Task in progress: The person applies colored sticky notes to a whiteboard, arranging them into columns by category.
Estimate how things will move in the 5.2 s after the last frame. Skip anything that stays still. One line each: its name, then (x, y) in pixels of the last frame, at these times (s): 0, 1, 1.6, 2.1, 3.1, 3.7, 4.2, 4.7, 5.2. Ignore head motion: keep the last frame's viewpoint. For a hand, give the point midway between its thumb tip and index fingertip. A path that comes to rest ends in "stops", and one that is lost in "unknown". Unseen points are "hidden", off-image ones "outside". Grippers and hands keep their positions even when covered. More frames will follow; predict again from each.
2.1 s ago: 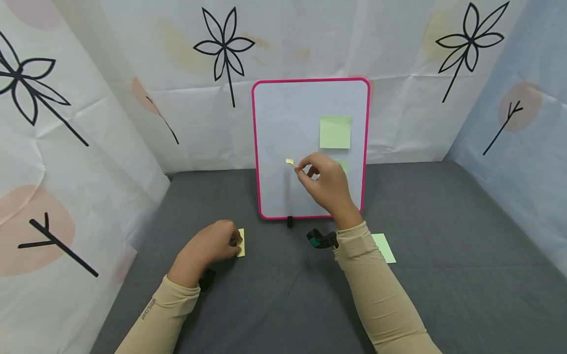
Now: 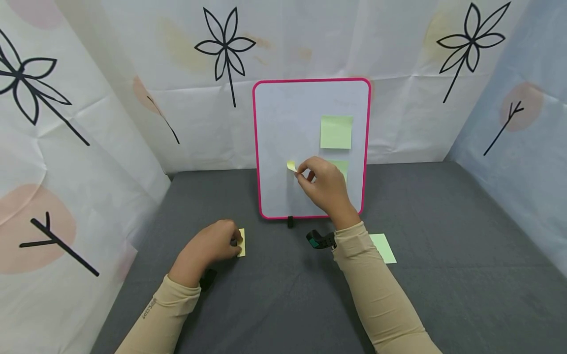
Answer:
left hand: (232, 252) (234, 251) (231, 252) (240, 253) (282, 187) (280, 168) (283, 173) unknown
right hand: (297, 174) (295, 177) (294, 178) (295, 180) (294, 185) (294, 184) (294, 184) (295, 184) (296, 177)

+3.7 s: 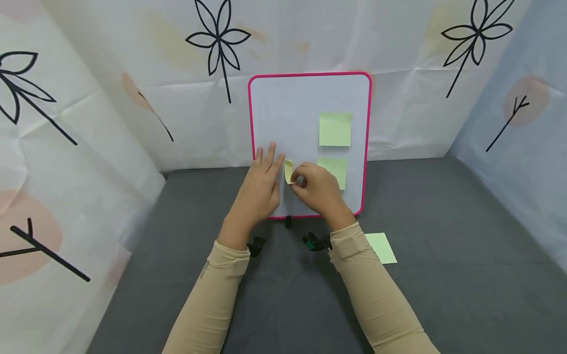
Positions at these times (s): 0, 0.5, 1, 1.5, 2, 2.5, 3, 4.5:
right hand: (292, 184) (292, 183) (293, 184) (293, 176) (290, 172) stops

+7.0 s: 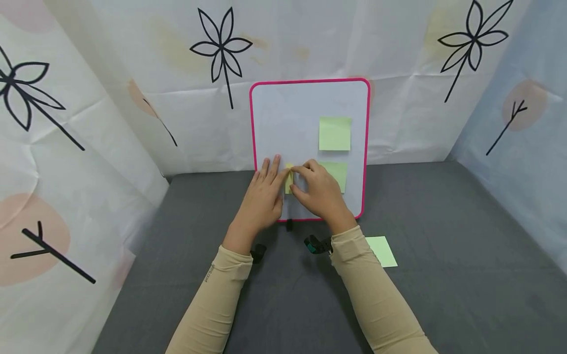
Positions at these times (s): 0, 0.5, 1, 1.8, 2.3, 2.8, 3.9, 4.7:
right hand: (291, 178) (290, 179) (288, 179) (276, 186) (269, 196) (264, 201) (254, 211) (251, 221)

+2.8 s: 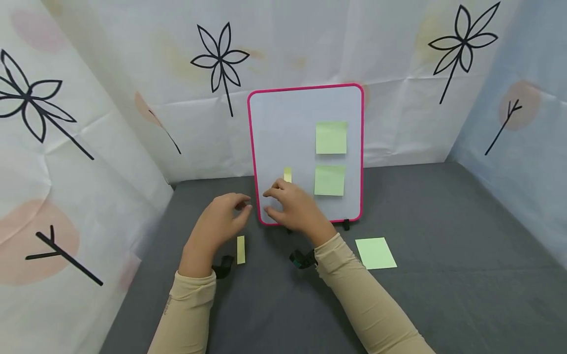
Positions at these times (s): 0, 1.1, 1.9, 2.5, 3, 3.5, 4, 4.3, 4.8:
left hand: (248, 207) (229, 236) (231, 244) (234, 246) (234, 248) stops
right hand: (263, 204) (254, 214) (251, 223) (246, 230) (245, 237) (244, 241) (242, 246) (242, 248) (241, 254)

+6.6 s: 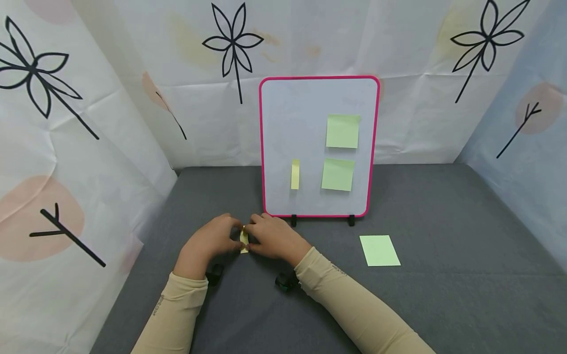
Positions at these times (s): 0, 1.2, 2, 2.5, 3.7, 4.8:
narrow yellow sticky note pad: (244, 242) (244, 243) (244, 244) (244, 244) (255, 238) (256, 236)
narrow yellow sticky note: (245, 237) (245, 237) (245, 234) hidden (257, 229) (261, 222)
left hand: (242, 242) (241, 239) (239, 235) (240, 238) (250, 250) (247, 250)
right hand: (245, 244) (246, 243) (240, 239) (241, 235) (253, 226) (262, 218)

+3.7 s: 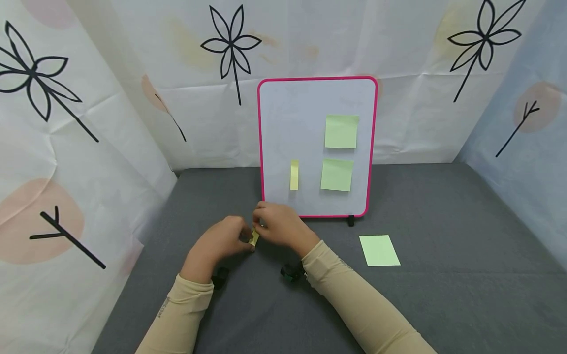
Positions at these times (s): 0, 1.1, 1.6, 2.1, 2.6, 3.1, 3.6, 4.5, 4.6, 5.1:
narrow yellow sticky note: (257, 230) (261, 223) (262, 220) (263, 219) (263, 218) (264, 216) (264, 214) stops
right hand: (253, 227) (261, 218) (263, 215) (264, 214) (265, 212) stops

